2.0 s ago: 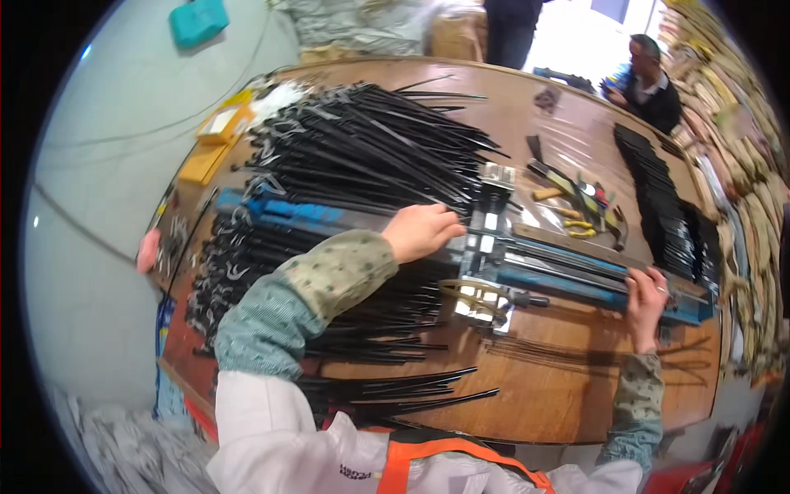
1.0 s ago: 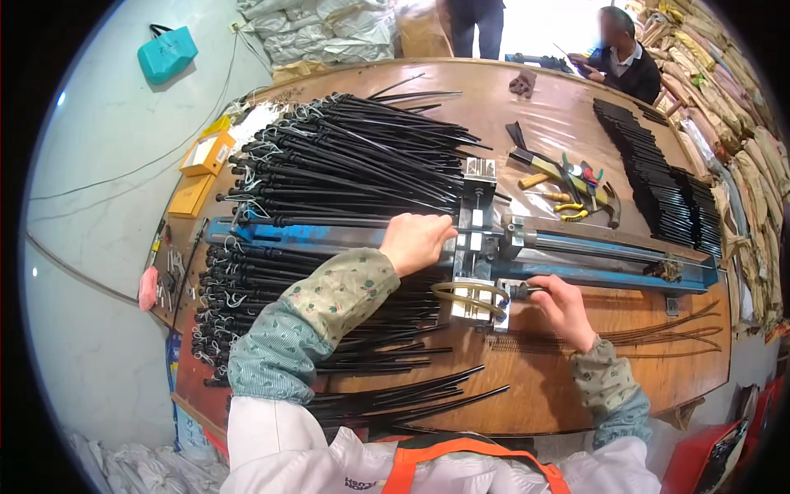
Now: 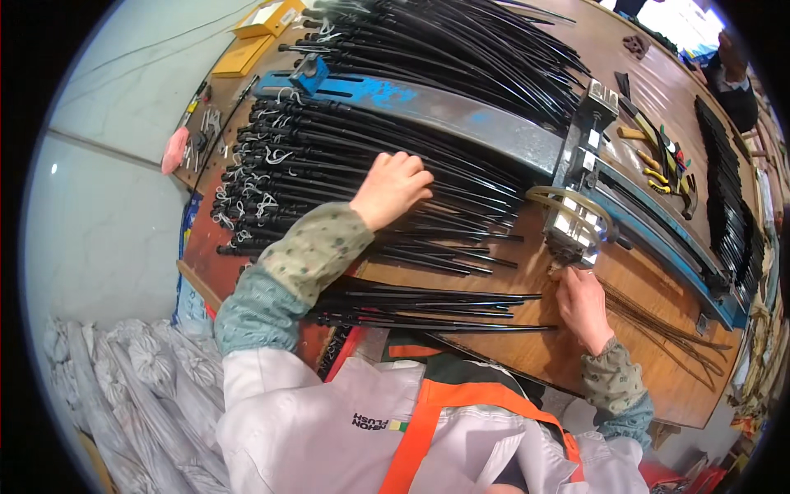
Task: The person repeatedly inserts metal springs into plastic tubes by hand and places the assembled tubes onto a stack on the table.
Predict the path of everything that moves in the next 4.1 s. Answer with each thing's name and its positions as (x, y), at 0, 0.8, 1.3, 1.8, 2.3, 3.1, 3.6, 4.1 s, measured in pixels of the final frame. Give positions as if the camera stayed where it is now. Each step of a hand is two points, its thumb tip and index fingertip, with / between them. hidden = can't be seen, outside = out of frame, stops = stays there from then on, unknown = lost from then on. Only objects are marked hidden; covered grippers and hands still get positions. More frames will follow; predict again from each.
black plastic tube: (370, 191) (430, 247) (605, 162) (602, 159) (568, 142) (385, 72) (376, 77) (375, 81)
long metal spring: (642, 324) (677, 368) (717, 326) (719, 317) (717, 306) (668, 40) (644, 22) (597, 40)
left hand: (430, 194)/(424, 184) (513, 281)/(519, 268) (618, 195)/(646, 193) (621, 199)/(649, 201) (587, 179)/(628, 182) (405, 78)/(407, 57) (405, 79)/(403, 62) (404, 84)/(405, 70)
right hand: (567, 288)/(562, 280) (578, 291)/(575, 287) (666, 276)/(693, 264) (674, 278)/(685, 268) (664, 275)/(679, 257) (584, 136)/(585, 131) (574, 129)/(573, 126) (567, 140)/(568, 141)

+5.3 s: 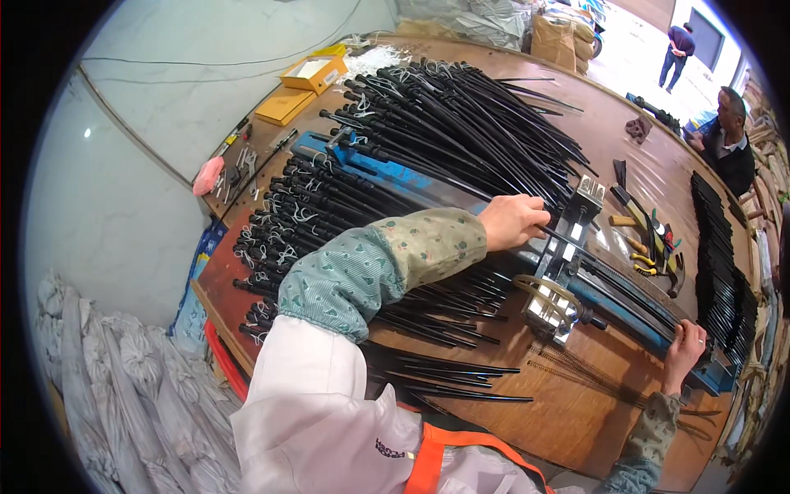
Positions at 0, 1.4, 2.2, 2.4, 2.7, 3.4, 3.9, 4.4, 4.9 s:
black plastic tube: (457, 185) (486, 200) hidden hidden hidden hidden hidden hidden hidden
black plastic tube: hidden hidden (382, 305) (363, 304) (378, 315) (595, 288) (594, 275) (554, 266) (459, 158)
long metal spring: hidden (634, 403) (616, 394) (620, 389) (615, 398) (653, 389) (665, 391) (651, 364) (677, 172)
left hand: (542, 237)/(538, 224) (544, 241)/(536, 235) (440, 316)/(433, 305) (454, 321)/(447, 314) (473, 356)/(471, 346) (606, 319)/(621, 316) (607, 317)/(627, 314) (569, 295)/(598, 291) (483, 166)/(491, 145)
right hand: (682, 327)/(685, 324) (568, 344)/(584, 329) (539, 362)/(537, 354) (545, 359)/(542, 358) (545, 367)/(540, 362) (644, 364)/(665, 346) (638, 345)/(667, 327) (608, 334)/(629, 318) (580, 230)/(577, 223)

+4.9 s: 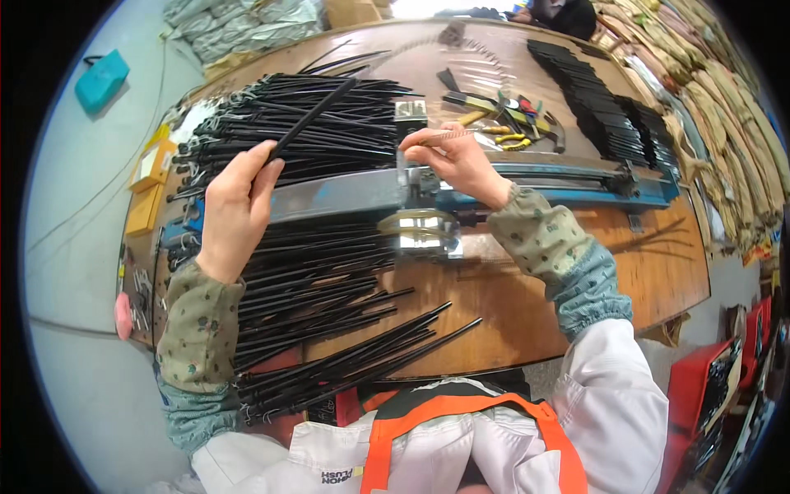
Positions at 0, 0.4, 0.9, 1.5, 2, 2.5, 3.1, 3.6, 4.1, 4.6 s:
black plastic tube: (253, 173) (235, 211) (268, 200) (300, 186) (309, 188) (313, 187) hidden hidden hidden hidden
black plastic tube: hidden hidden hidden hidden hidden hidden hidden (330, 364) (347, 330) (429, 174)
long metal spring: (451, 40) (363, 62) hidden hidden hidden hidden hidden hidden hidden hidden
long metal spring: hidden hidden hidden hidden hidden (569, 258) (555, 261) (552, 267) (565, 260) (580, 215)
left hand: (276, 164)/(273, 143) (251, 208)/(247, 191) (335, 191)/(341, 174) (391, 174)/(386, 172) (386, 172)/(376, 175) (389, 180)/(377, 184) (339, 195)/(338, 189) (414, 326)/(402, 327) (414, 313)/(418, 302) (453, 190)/(477, 173)
right hand: (407, 153)/(403, 149) (382, 174)/(383, 172) (579, 164)/(580, 163) (588, 169)/(591, 167) (540, 208)/(533, 193) (493, 236)/(491, 224) (472, 287)/(461, 278) (469, 289)/(469, 289) (483, 289)/(476, 261) (557, 202)/(569, 179)

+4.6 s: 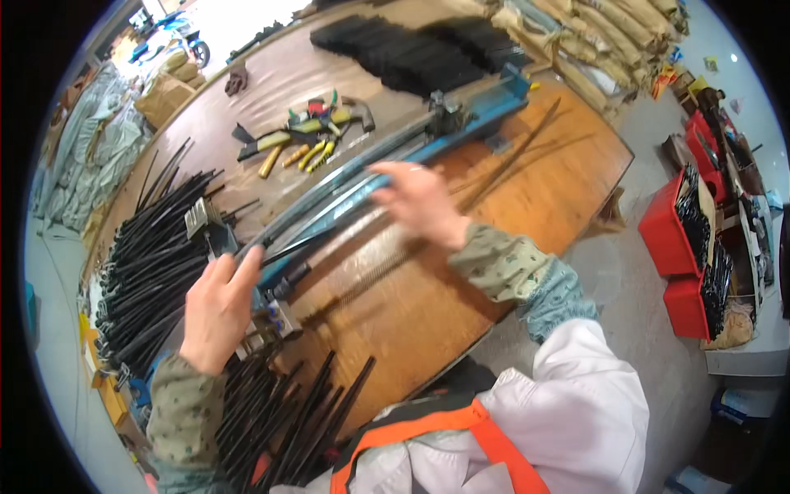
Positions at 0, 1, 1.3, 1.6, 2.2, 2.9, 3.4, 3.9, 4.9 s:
black plastic tube: (216, 290) (163, 351) (126, 356) (142, 398) (156, 387) (177, 336) (178, 332) (181, 329) hidden
long metal spring: (401, 198) (237, 217) (115, 190) (108, 259) (169, 319) hidden hidden hidden hidden
long metal spring: hidden hidden hidden hidden hidden hidden hidden (408, 240) (401, 269)
left hand: (249, 282)/(253, 254) (177, 334)/(170, 315) (131, 347)/(123, 338) (146, 393)/(138, 387) (173, 360)/(167, 351) (224, 279)/(218, 287) (220, 280)/(217, 289) (219, 284)/(216, 295) (314, 399)/(308, 398)
right hand: (373, 199)/(371, 166) (339, 213)/(322, 195) (245, 247)/(243, 240) (209, 278)/(207, 273) (347, 165)/(344, 163) (403, 131)/(407, 126) (343, 234)/(326, 221) (329, 274)/(317, 268) (341, 338)/(331, 329)

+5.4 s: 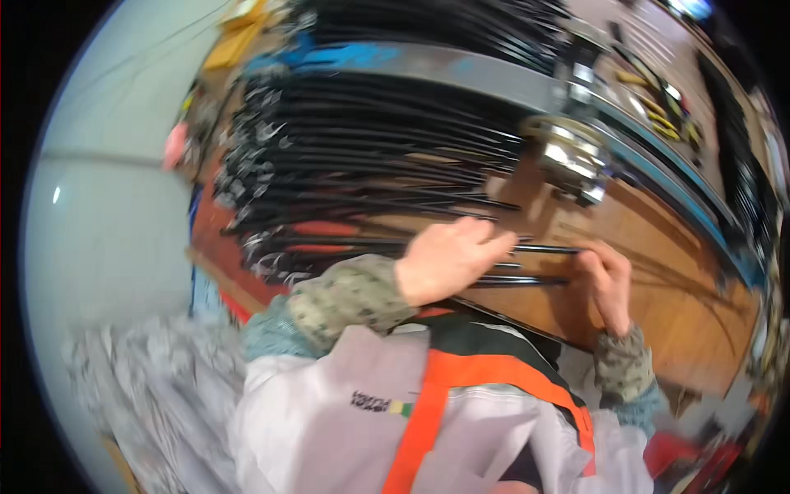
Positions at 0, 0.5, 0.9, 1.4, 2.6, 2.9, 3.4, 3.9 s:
black plastic tube: (413, 243) (590, 120) (624, 120) (586, 100) (336, 52) (333, 56) (330, 49) (428, 47)
long metal spring: (667, 282) (693, 243) (697, 244) (709, 246) outside outside outside hidden
left hand: (495, 261)/(504, 241) (612, 154)/(633, 150) (634, 160)/(657, 159) (596, 132)/(625, 132) (350, 51)/(345, 43) (354, 52)/(349, 44) (352, 46)/(348, 36) (532, 81)/(519, 76)
right hand: (578, 255)/(574, 247) (672, 236)/(700, 221) (694, 227)/(713, 218) (666, 214)/(687, 198) (525, 81)/(528, 80) (553, 58)/(555, 59) (582, 75)/(593, 82) (712, 198)/(715, 199)

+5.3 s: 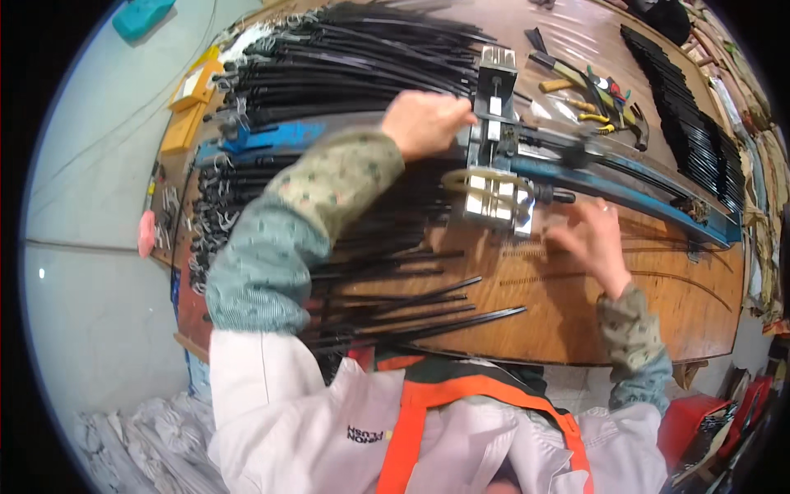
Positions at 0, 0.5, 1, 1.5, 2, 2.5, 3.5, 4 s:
black plastic tube: hidden (353, 315) (368, 310) (472, 164) (453, 153) (328, 96) (256, 146) (349, 110)
long metal spring: (611, 275) (560, 271) (569, 318) (708, 275) (722, 273) (663, 123) (375, 46) hidden
left hand: (470, 120)/(457, 119) (427, 302)/(416, 296) (451, 305)/(450, 297) (513, 191)/(551, 177) (487, 166)/(528, 157) (367, 79)/(374, 58) (275, 141)/(276, 121) (455, 122)/(448, 118)
right hand: (558, 234)/(566, 218) (507, 267)/(498, 258) (525, 274)/(512, 246) (575, 222)/(611, 182) (594, 219)/(599, 196) (624, 198)/(626, 184) (546, 119)/(548, 120) (671, 181)/(673, 180)

